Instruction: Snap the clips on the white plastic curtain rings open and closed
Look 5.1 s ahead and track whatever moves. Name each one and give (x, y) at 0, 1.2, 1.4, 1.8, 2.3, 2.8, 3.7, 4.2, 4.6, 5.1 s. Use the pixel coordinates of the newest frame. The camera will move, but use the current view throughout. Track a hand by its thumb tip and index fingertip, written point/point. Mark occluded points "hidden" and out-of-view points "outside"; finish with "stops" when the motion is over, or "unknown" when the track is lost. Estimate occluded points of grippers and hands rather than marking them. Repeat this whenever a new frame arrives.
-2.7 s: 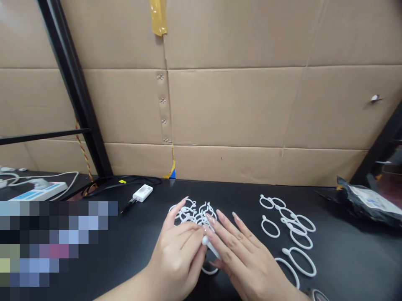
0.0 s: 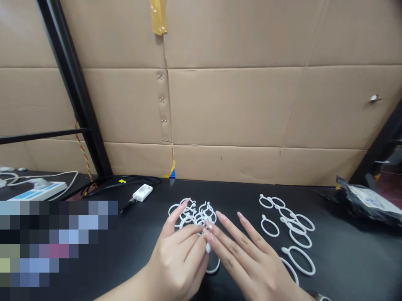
white plastic curtain ring: (208, 247) (214, 244) (218, 242) (217, 244) (218, 254) (210, 254) hidden hidden hidden hidden
white plastic curtain ring: (270, 227) (270, 227) (270, 227) (270, 227) (270, 227) (270, 227) (270, 230) (250, 218) (223, 252) (217, 253)
left hand: (204, 242)/(212, 252) (204, 240)/(217, 243) (205, 239)/(218, 238) (207, 240)/(217, 236) (207, 244)/(221, 244) (204, 232)/(210, 245) (189, 208)/(197, 204) (201, 221)/(210, 206) (218, 243)/(227, 238) (212, 241)/(224, 236)
right hand: (233, 263)/(208, 238) (238, 254)/(218, 237) (230, 245)/(220, 235) (219, 247)/(220, 256) (218, 261)/(231, 274) (215, 267)/(229, 282) (259, 229)/(268, 229) (250, 216)/(255, 224) (229, 252)/(232, 252) (216, 269)/(218, 269)

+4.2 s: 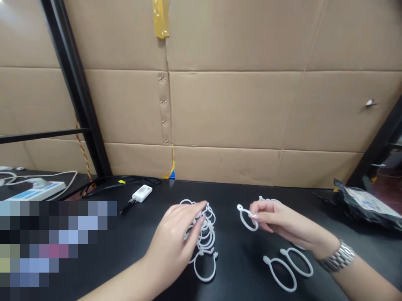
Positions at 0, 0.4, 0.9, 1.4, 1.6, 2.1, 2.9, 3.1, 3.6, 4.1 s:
white plastic curtain ring: (249, 219) (222, 252) (217, 253) (217, 248) (218, 250) (217, 252) (218, 259) (217, 263) (211, 259) hidden
left hand: (200, 222)/(209, 207) (217, 244)/(227, 239) (211, 242)/(223, 237) (210, 242)/(222, 239) (209, 243)/(221, 241) (204, 245)/(218, 250) (209, 259)/(218, 248) (211, 265)/(220, 253) (205, 238)/(217, 243) (200, 217)/(202, 217)
right hand: (249, 217)/(254, 225) (228, 253)/(232, 253) (216, 269)/(218, 270) (214, 255)/(223, 254) (215, 259)/(220, 265) (214, 258)/(220, 281) (214, 265)/(219, 297) (214, 268)/outside (217, 265)/(221, 298) (257, 193)/(258, 192)

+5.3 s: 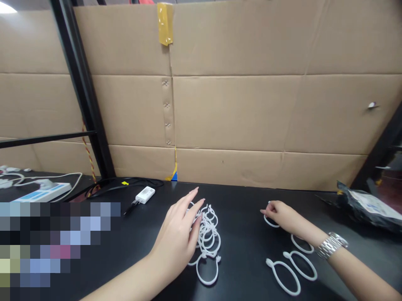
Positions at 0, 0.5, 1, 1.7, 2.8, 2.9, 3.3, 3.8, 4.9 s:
white plastic curtain ring: (299, 231) (299, 231) (299, 233) (234, 249) (221, 252) (220, 253) (216, 255) (216, 236) hidden
left hand: (198, 217)/(205, 201) (199, 221)/(207, 206) (199, 223)/(208, 207) (214, 243)/(222, 220) (208, 250)/(224, 246) (208, 251)/(223, 246) (209, 249)/(219, 254) (204, 227)/(206, 240) (201, 217)/(205, 211)
right hand: (262, 209)/(268, 214) (276, 212)/(283, 213) (289, 235)/(298, 233) (234, 253)/(240, 251) (221, 264)/(219, 292) (220, 265)/(219, 295) (216, 264)/(218, 298) (235, 218)/(228, 221) (272, 212)/(274, 212)

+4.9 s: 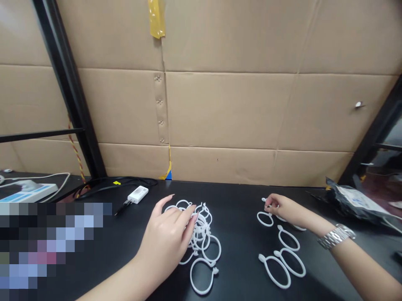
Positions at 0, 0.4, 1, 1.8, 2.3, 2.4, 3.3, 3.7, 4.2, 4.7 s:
white plastic curtain ring: (265, 219) (265, 220) (264, 218) (220, 240) (216, 232) (215, 231) (216, 235) (217, 238) (216, 242) (220, 250)
left hand: (194, 216)/(199, 210) (194, 218)/(202, 207) (194, 219)/(204, 207) (211, 245)/(220, 239) (205, 235)/(212, 241) (204, 234)/(211, 240) (207, 239)/(214, 244) (207, 239)/(215, 251) (206, 242)/(216, 252) (210, 244)/(217, 252)
right hand: (265, 209)/(266, 209) (264, 213)/(262, 210) (263, 213)/(257, 205) (221, 239)/(217, 235) (219, 234)/(215, 231) (220, 232)/(215, 230) (221, 233)/(215, 232) (222, 237)/(216, 236) (223, 246)/(218, 246) (227, 257)/(228, 263)

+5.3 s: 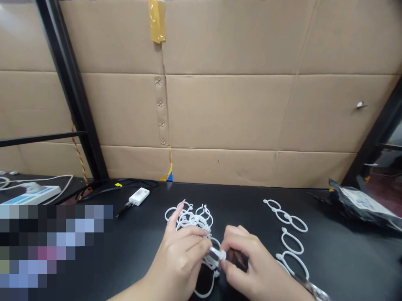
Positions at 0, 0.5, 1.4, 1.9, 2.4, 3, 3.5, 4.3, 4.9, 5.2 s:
white plastic curtain ring: (217, 253) (216, 259) (208, 240) (210, 249) hidden hidden hidden hidden hidden hidden
white plastic curtain ring: (299, 224) (299, 224) (299, 224) (299, 224) (299, 224) (299, 224) (290, 226) hidden (210, 250) (210, 250)
left hand: (202, 244)/(218, 250) (206, 250)/(217, 247) (200, 228)/(209, 230) (203, 232)/(211, 238) (199, 226)/(206, 228) (194, 221)/(201, 216) (194, 221)/(202, 217) (211, 238)/(217, 225) (206, 241)/(217, 242) (206, 241)/(215, 248)
right hand: (224, 262)/(227, 267) (219, 275)/(224, 273) (218, 255)/(211, 239) (220, 255)/(213, 249) (255, 204)/(240, 191) (274, 213)/(273, 210) (269, 215)/(268, 213) (229, 236)/(234, 242) (213, 270)/(211, 274) (215, 272)/(224, 279)

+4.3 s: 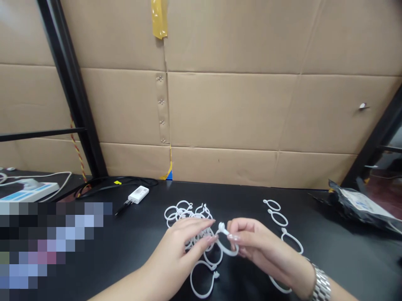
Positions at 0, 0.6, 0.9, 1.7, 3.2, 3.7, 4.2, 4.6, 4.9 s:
white plastic curtain ring: (292, 243) (292, 243) (292, 243) (292, 243) (269, 226) (214, 240) (210, 241) (212, 244) (214, 256)
left hand: (211, 237)/(217, 225) (206, 241)/(218, 242) (206, 241)/(216, 248) (194, 220)/(200, 217) (198, 216)/(207, 208) (212, 246)/(213, 239) (205, 237)/(214, 238) (204, 237)/(215, 238) (208, 245)/(221, 245)
right hand: (230, 236)/(235, 241) (213, 270)/(212, 274) (215, 272)/(224, 280) (268, 218)/(280, 221) (267, 221)/(269, 219) (215, 240)/(218, 236) (214, 251)/(216, 240) (212, 259)/(218, 267) (211, 274)/(225, 277)

